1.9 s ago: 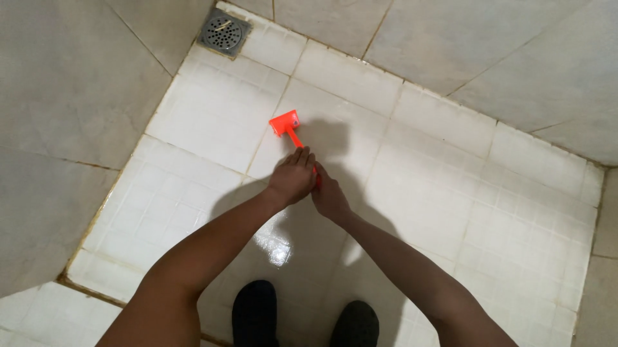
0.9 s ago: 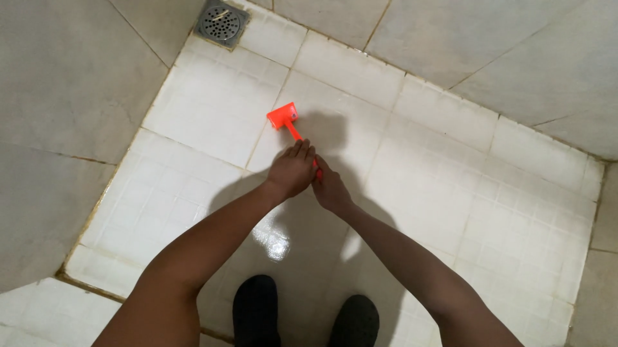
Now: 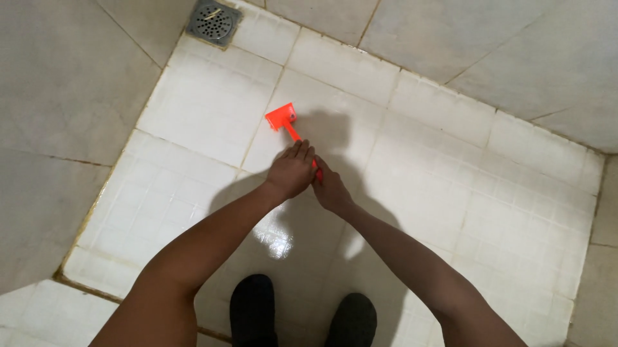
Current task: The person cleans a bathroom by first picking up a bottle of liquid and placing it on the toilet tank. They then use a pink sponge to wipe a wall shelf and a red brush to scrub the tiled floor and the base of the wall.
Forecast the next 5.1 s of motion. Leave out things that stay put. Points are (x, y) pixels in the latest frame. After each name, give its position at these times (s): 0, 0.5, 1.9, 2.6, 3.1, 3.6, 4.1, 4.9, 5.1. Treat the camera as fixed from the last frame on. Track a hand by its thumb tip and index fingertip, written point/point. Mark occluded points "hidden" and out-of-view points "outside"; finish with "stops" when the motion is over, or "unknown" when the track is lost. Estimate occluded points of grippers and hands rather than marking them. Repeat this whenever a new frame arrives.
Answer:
red long-handled scrub brush: (296, 137) (317, 143) (291, 144) (314, 144) (282, 147) (322, 146) (276, 151) (259, 156) (276, 153)
left hand: (314, 168)/(310, 148) (336, 173)/(331, 152) (310, 174)/(304, 154) (322, 176)/(324, 155) (297, 179)/(295, 157) (330, 180)/(333, 161) (292, 183)/(292, 161) (279, 185)/(275, 165) (295, 183)/(290, 163)
right hand: (312, 174)/(315, 155) (334, 180)/(336, 160) (309, 180)/(311, 159) (324, 182)/(328, 162) (297, 185)/(301, 165) (330, 185)/(336, 167) (294, 189)/(298, 169) (278, 191)/(279, 170) (294, 192)/(296, 171)

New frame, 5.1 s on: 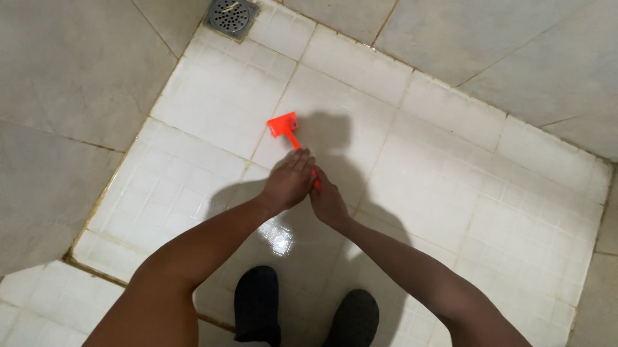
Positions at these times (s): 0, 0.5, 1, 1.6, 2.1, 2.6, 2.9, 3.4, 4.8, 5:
red long-handled scrub brush: (297, 147) (319, 146) (311, 146) (299, 151) (315, 155) (295, 155) (296, 156) (323, 169) (292, 159) (302, 168)
left hand: (314, 177)/(311, 157) (331, 180)/(330, 160) (326, 178)/(324, 158) (317, 180)/(315, 162) (333, 185)/(334, 163) (311, 180)/(315, 161) (309, 179)/(315, 162) (339, 192)/(344, 177) (308, 184)/(314, 167) (320, 191)/(327, 177)
right hand: (312, 185)/(315, 165) (330, 184)/(334, 165) (324, 184)/(328, 166) (322, 185)/(323, 165) (343, 190)/(341, 170) (323, 187)/(321, 167) (320, 190)/(322, 170) (351, 202)/(351, 182) (321, 195)/(321, 174) (334, 201)/(333, 180)

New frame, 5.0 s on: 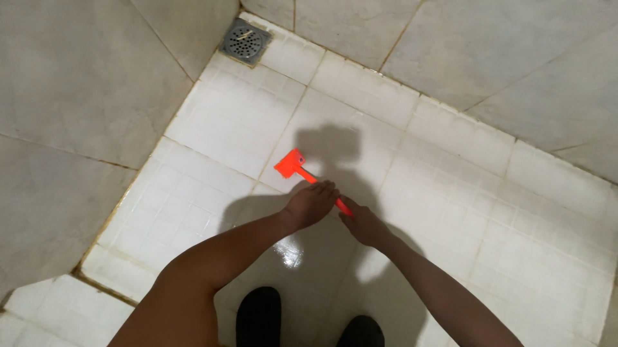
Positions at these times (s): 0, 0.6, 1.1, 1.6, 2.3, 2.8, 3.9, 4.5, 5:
red long-handled scrub brush: (312, 180) (297, 169) (320, 183) (301, 164) (323, 173) (327, 166) (343, 166) (320, 162) (367, 175)
left hand: (328, 204)/(335, 190) (311, 189)/(315, 176) (336, 201)/(341, 190) (314, 185)/(320, 174) (337, 194)/(342, 184) (335, 188)/(346, 176) (352, 189)/(361, 176) (324, 181)/(334, 168) (374, 196)/(383, 184)
right hand: (341, 215)/(341, 194) (323, 202)/(323, 182) (348, 211)/(348, 191) (326, 195)/(325, 176) (348, 206)/(349, 187) (350, 199)/(352, 182) (365, 200)/(367, 183) (337, 193)/(341, 177) (381, 208)/(386, 195)

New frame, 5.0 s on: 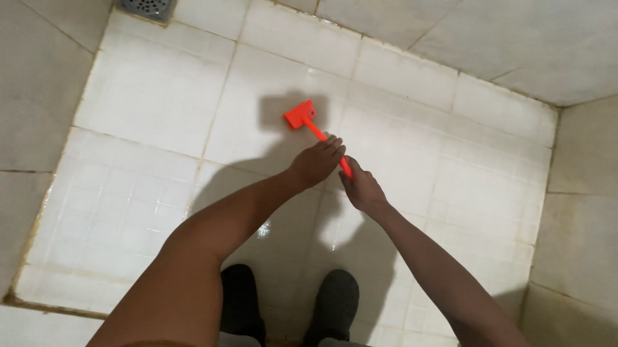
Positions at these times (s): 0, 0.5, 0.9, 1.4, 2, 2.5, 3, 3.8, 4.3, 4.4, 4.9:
red long-handled scrub brush: (323, 139) (281, 134) (284, 134) (272, 126) (163, 196) (80, 310) (78, 314) outside outside outside outside
left hand: (333, 161)/(340, 146) (288, 156)/(297, 140) (294, 160)/(302, 142) (284, 146)/(288, 137) (193, 206)/(192, 193) (110, 296)/(94, 294) (86, 317)/(80, 318) outside outside outside outside
right hand: (340, 173)/(344, 157) (300, 167)/(305, 150) (305, 169)/(310, 150) (297, 160)/(302, 140) (223, 208)/(204, 186) (113, 291)/(97, 283) (84, 299)/(53, 305) outside outside outside outside

